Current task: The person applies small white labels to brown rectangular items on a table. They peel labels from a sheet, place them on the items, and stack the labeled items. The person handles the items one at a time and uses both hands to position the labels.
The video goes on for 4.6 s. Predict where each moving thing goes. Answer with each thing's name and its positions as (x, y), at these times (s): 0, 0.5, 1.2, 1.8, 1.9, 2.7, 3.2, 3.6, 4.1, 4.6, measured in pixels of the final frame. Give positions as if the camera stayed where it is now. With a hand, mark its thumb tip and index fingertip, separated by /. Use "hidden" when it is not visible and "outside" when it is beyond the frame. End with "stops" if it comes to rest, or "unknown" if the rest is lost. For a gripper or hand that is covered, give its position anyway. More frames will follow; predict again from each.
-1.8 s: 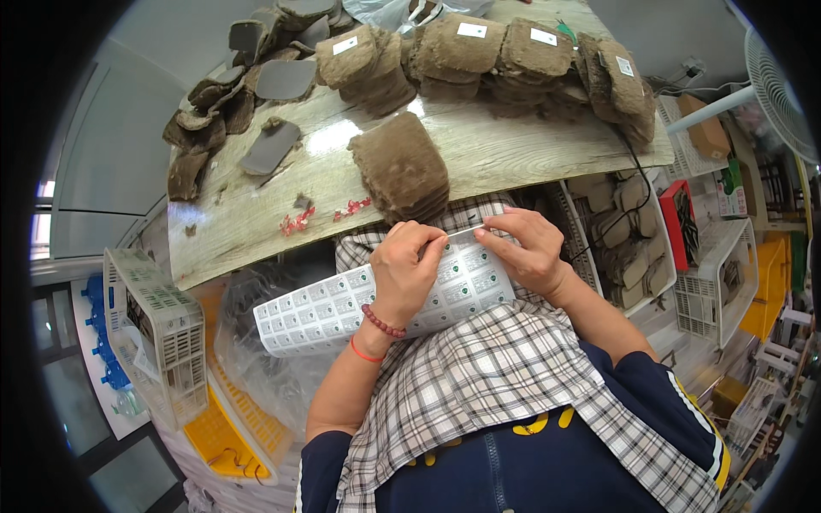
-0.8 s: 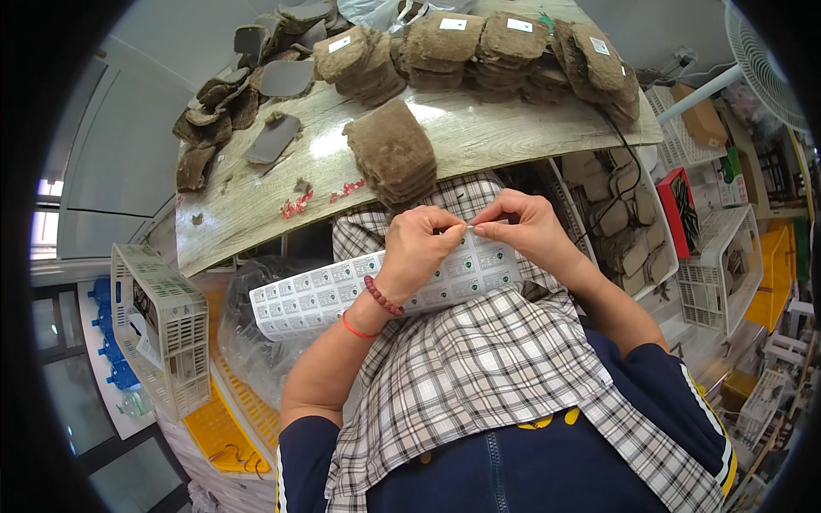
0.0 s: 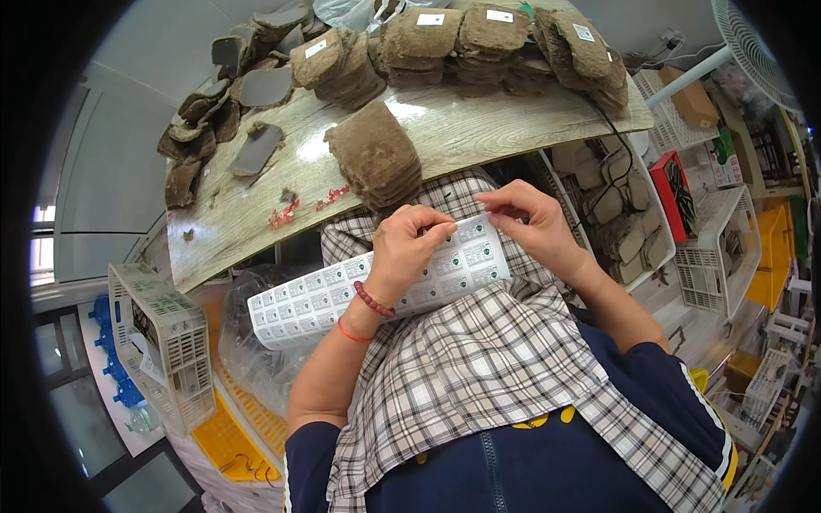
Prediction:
left hand: (446, 225)/(445, 227) (447, 222)/(444, 223) (451, 227)/(449, 230) (450, 226)/(448, 227) (449, 226)/(446, 227) (455, 230)/(451, 231) (459, 237)/(460, 239) (461, 239)/(461, 239) (463, 242)/(463, 244) (458, 236)/(458, 236)
right hand: (492, 217)/(481, 201) (491, 237)/(479, 217) (498, 237)/(484, 223) (498, 239)/(483, 224) (498, 240)/(483, 224) (498, 219)/(488, 215) (497, 229)/(491, 233) (500, 237)/(498, 239) (502, 241)/(503, 244) (498, 235)/(498, 232)

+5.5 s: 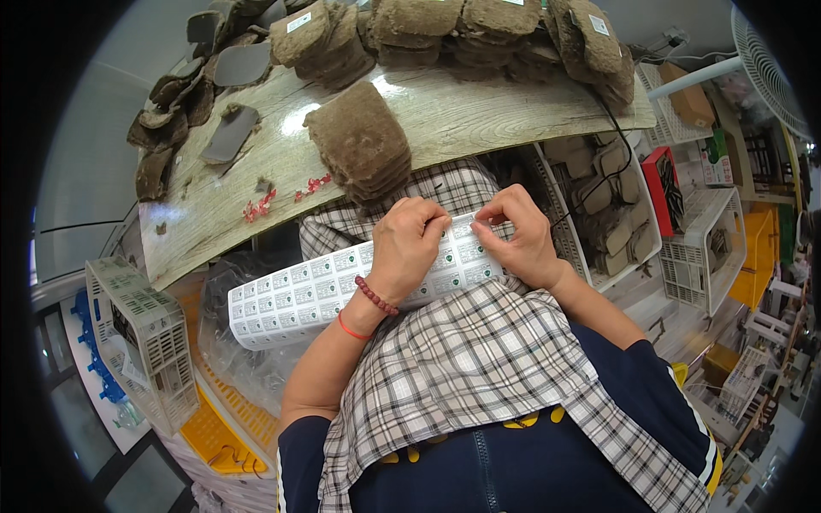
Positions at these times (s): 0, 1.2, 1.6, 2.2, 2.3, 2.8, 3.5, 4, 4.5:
sheet of white labels: (366, 282) (366, 281) (366, 280) (365, 281) (361, 281) (340, 273) stops
small white label: (467, 227) (466, 224) (464, 224) (464, 224) (464, 236) (378, 124) (373, 137) stops
right hand: (479, 225)/(486, 218) (487, 220)/(483, 202) (486, 223)/(480, 211) (482, 227)/(483, 223) (484, 232)/(484, 229) (391, 108)/(394, 111) (380, 118)/(386, 117) (381, 123)/(389, 120) (381, 128)/(383, 112)

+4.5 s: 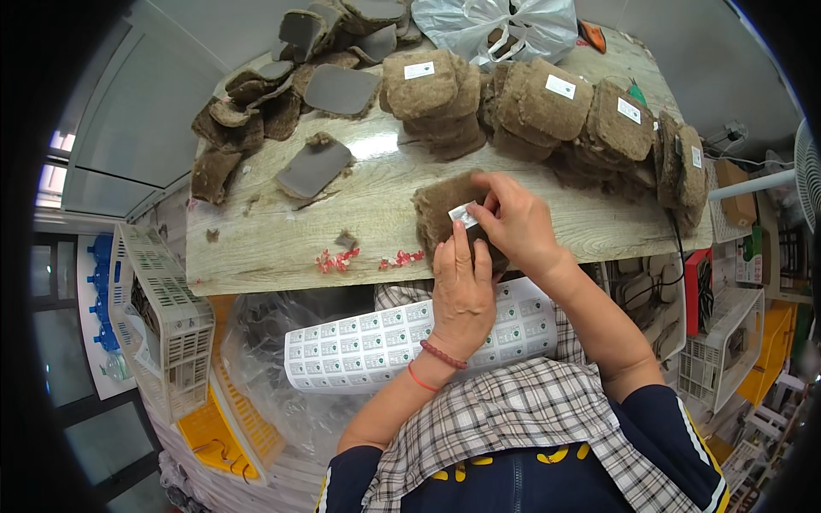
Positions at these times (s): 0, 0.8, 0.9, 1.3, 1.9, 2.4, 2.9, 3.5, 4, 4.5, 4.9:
sheet of white labels: (421, 339) (425, 342) (423, 340) (428, 336) (433, 341) (429, 340) (428, 341) (427, 341) (417, 326) (417, 319) (417, 319)
brown furry pad: (459, 214) (480, 214) (504, 203) (558, 217) stops
small white label: (464, 215) (480, 206) (503, 195) (560, 209) stops
small white label: hidden hidden hidden hidden hidden hidden hidden (508, 300) (514, 228) (463, 207) (464, 205)
left hand: (490, 275)/(480, 240) (463, 298)/(456, 282) (463, 306)/(458, 288) (462, 298)/(457, 285) (471, 291)/(467, 288) (494, 302)/(492, 301) (495, 295)/(490, 300) (491, 297)/(488, 300) (470, 288)/(468, 288) (474, 279)/(470, 278) (473, 278)/(469, 279)
right hand: (477, 207)/(482, 192) (510, 174)/(512, 169) (532, 167)/(534, 163) (535, 261)/(534, 249) (520, 289)/(518, 278) (520, 293)/(525, 289) (530, 309)/(522, 300) (525, 299)/(528, 295) (529, 217)/(528, 218) (471, 192)/(475, 192) (472, 192)/(475, 189)

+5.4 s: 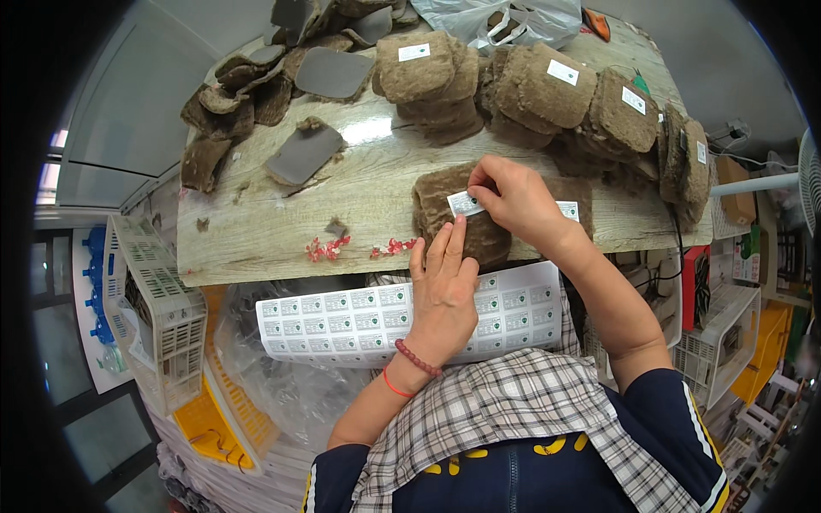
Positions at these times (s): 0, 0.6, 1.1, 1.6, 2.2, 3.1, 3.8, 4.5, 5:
brown furry pad: (460, 209) (460, 209) (470, 208) (579, 207) stops
small white label: (466, 203) (464, 201) (468, 196) (582, 201) stops
small white label: hidden hidden hidden hidden hidden hidden (488, 299) (463, 200) (464, 201)
right hand: (472, 194)/(480, 184) (469, 185)/(487, 148) (496, 172)/(498, 163) (536, 263)/(536, 246) (513, 296)/(508, 287) (508, 288)/(508, 280) (509, 301)/(512, 301) (471, 184)/(473, 185) (470, 187)/(476, 187)

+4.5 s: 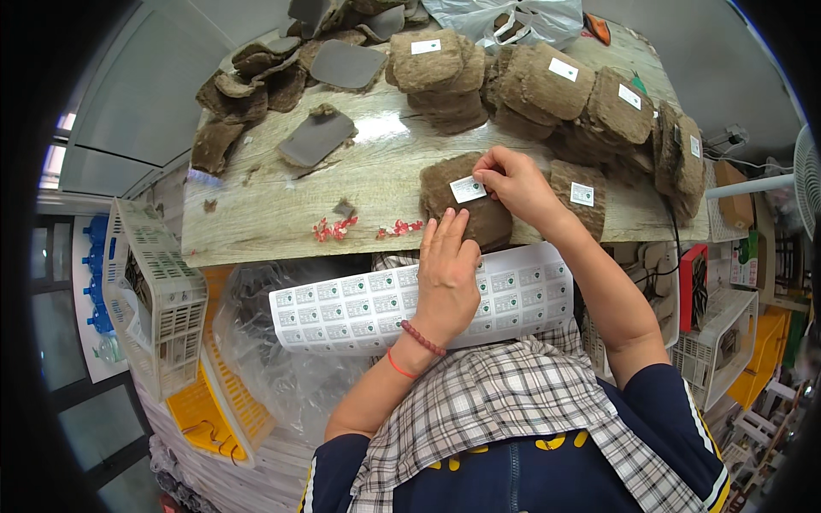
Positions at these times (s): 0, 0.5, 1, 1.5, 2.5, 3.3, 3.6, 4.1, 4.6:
sheet of white labels: (421, 303) (421, 303) (421, 303) (421, 303) (460, 313) (472, 329) stops
brown furry pad: (466, 198) (466, 198) (466, 198) (467, 193) (590, 197) (558, 237) (553, 243) (542, 234) (551, 245)
small white label: (468, 189) (469, 189) (466, 194) (462, 186) (585, 184) (554, 232) (551, 237) (560, 263) (553, 241)
left hand: (474, 257)/(473, 255) (470, 257)/(468, 260) (470, 258)/(470, 258) (469, 255)/(469, 257) (489, 276)/(493, 269) (530, 216)/(549, 212) (521, 217)/(545, 222) (518, 204)/(541, 210) (526, 214)/(551, 226)
right hand: (476, 174)/(478, 175) (475, 175)/(481, 176) (472, 187)/(477, 161) (476, 163)/(485, 157) (594, 218)/(597, 208) (589, 219)/(591, 204) (570, 239)/(583, 227) (585, 259)/(591, 258) (576, 234)/(579, 234)

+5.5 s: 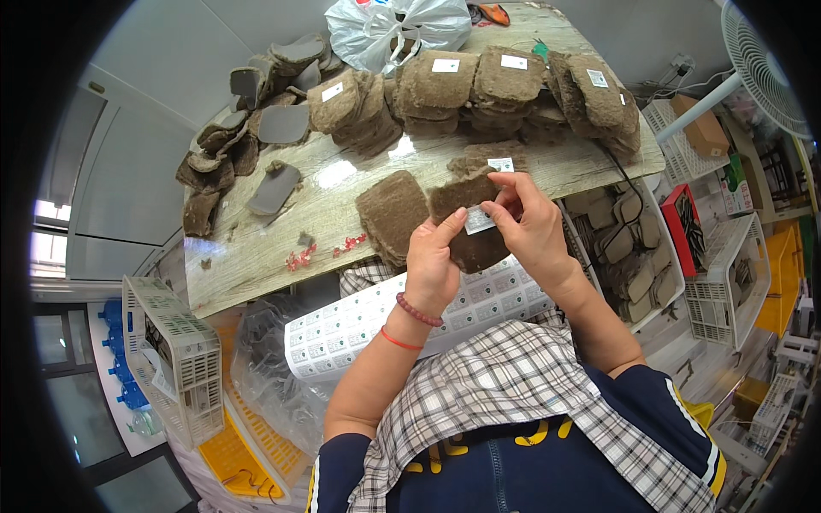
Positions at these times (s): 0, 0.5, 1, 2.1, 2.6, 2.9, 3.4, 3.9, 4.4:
brown furry pad: (472, 222) (477, 215) (508, 175) stops
small white label: (478, 219) (480, 214) (509, 165) stops
small white label: hidden hidden hidden (435, 268) (405, 198) (408, 203) (401, 203) stops
left hand: (459, 208)/(468, 200) (473, 220)/(468, 197) (415, 269)/(415, 256) (412, 280)/(413, 269) (407, 253)/(399, 223) (415, 256)/(404, 224) (419, 255)/(396, 214) (427, 255)/(401, 214) (397, 274)/(383, 251)
right hand: (489, 205)/(493, 185) (490, 200)/(491, 201) (529, 165)/(540, 148) (457, 266)/(456, 263) (411, 183)/(414, 184) (411, 188)/(416, 188) (408, 191)/(413, 190) (408, 195)/(407, 172) (408, 177)/(416, 173)

